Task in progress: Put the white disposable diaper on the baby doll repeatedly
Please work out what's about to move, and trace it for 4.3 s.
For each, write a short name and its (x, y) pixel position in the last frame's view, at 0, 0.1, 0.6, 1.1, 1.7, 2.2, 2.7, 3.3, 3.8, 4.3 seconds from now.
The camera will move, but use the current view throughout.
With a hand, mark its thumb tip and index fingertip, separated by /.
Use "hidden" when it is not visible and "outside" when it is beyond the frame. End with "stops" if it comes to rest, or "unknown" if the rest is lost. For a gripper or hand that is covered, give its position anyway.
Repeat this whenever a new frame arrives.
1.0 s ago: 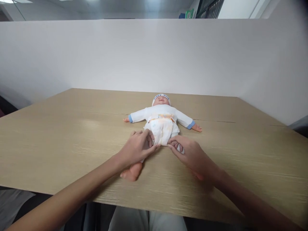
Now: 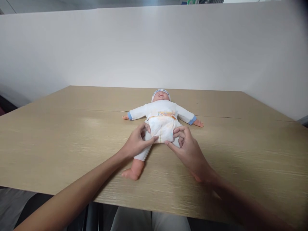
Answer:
baby doll in white outfit: (161, 117) (161, 117) (161, 117) (161, 117) (161, 117) (161, 117) (161, 117) (163, 120) outside outside
white disposable diaper: (161, 128) (161, 128) (161, 130) (161, 130) (161, 130) (161, 131) (163, 129) (166, 132) (176, 197) outside
left hand: (158, 137)/(149, 133) (158, 138)/(148, 130) (158, 142)/(151, 135) (157, 132)/(158, 136) (153, 128)/(149, 139) (155, 134)/(151, 135) (142, 119)/(137, 112) (148, 118)/(141, 119) unknown
right hand: (167, 141)/(175, 135) (168, 141)/(178, 136) (168, 140)/(173, 140) (167, 138)/(168, 141) (169, 134)/(174, 143) (171, 142)/(171, 138) (182, 118)/(186, 109) (180, 116)/(180, 115) outside outside

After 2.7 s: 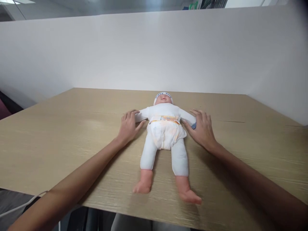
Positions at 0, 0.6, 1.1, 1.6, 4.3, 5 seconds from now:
baby doll in white outfit: (165, 121) (166, 123) outside outside outside hidden
white disposable diaper: (166, 133) (169, 136) (180, 206) outside outside outside
left hand: (144, 122)/(140, 114) (151, 121)/(144, 122) unknown
right hand: (186, 121)/(190, 113) (183, 120)/(183, 118) outside outside unknown

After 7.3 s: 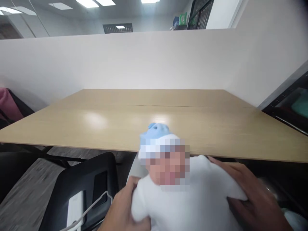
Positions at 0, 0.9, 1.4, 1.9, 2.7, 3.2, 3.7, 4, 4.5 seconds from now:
baby doll in white outfit: (188, 221) (162, 122) (160, 112) (160, 109) (160, 105) stops
white disposable diaper: (164, 165) (164, 165) (164, 165) (164, 165) (164, 165) (179, 196) (172, 174) (167, 172) (164, 168)
right hand: (222, 188)/(211, 162) (176, 117)/(176, 114) (177, 111)/(177, 107) (176, 109)/(177, 105) (192, 178)/(189, 175) (182, 195)/(181, 189) (175, 200)/(178, 184) (175, 183)/(183, 160) (157, 158)/(155, 142)

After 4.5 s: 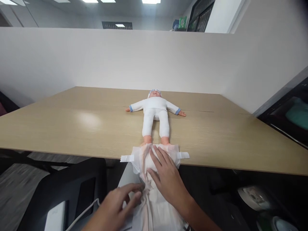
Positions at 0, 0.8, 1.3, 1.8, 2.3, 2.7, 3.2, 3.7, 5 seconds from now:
baby doll in white outfit: (155, 108) (155, 108) (153, 103) (151, 101) (150, 103) (153, 105) stops
white disposable diaper: (156, 186) (154, 169) (156, 158) (156, 146) (155, 135) (155, 126) (155, 126) (155, 126) (154, 111)
left hand: (141, 194)/(144, 187) (162, 139)/(167, 139) (164, 110)/(171, 102) (160, 104)/(167, 95) (159, 110)/(167, 102) (152, 124)/(158, 115) (132, 134)/(149, 130) (145, 138)/(147, 132) (147, 99)/(147, 105)
right hand: (150, 168)/(149, 151) (148, 171)/(150, 152) (149, 146)/(151, 133) unknown

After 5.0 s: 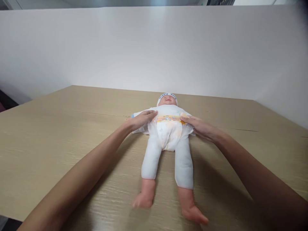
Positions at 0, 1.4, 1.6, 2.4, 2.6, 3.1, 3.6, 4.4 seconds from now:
white disposable diaper: (169, 132) (168, 139) (167, 140) (168, 139) (168, 140) (168, 139) (167, 135) (166, 139)
left hand: (160, 111)/(158, 120) (190, 124)/(187, 123) (189, 129)/(185, 127) (191, 139)/(183, 124) (190, 138)/(183, 125) (189, 136)/(182, 124) (147, 125)/(148, 121) (144, 122)/(136, 131)
right hand: (178, 117)/(174, 120) (191, 136)/(193, 136) (190, 136)/(194, 136) (192, 128)/(198, 136) unknown

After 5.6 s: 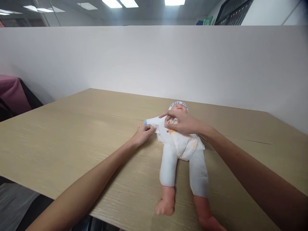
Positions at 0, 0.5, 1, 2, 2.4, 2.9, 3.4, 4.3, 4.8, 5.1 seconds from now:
left hand: (158, 127)/(149, 134) (158, 126)/(150, 134) (175, 126)/(168, 132) (185, 126)/(175, 126) (183, 131)/(177, 130) (185, 157)/(174, 156) (181, 153)/(177, 155) (179, 154)/(170, 146) (183, 147)/(179, 150) (184, 155)/(178, 153)
right hand: (166, 125)/(159, 119) (167, 138)/(165, 140) (166, 140)/(162, 113) (181, 125)/(186, 128) (191, 139)/(192, 140) (189, 160)/(194, 163) (187, 163)/(188, 161) (192, 156)/(196, 158) (191, 153)/(191, 158) (192, 156)/(195, 161)

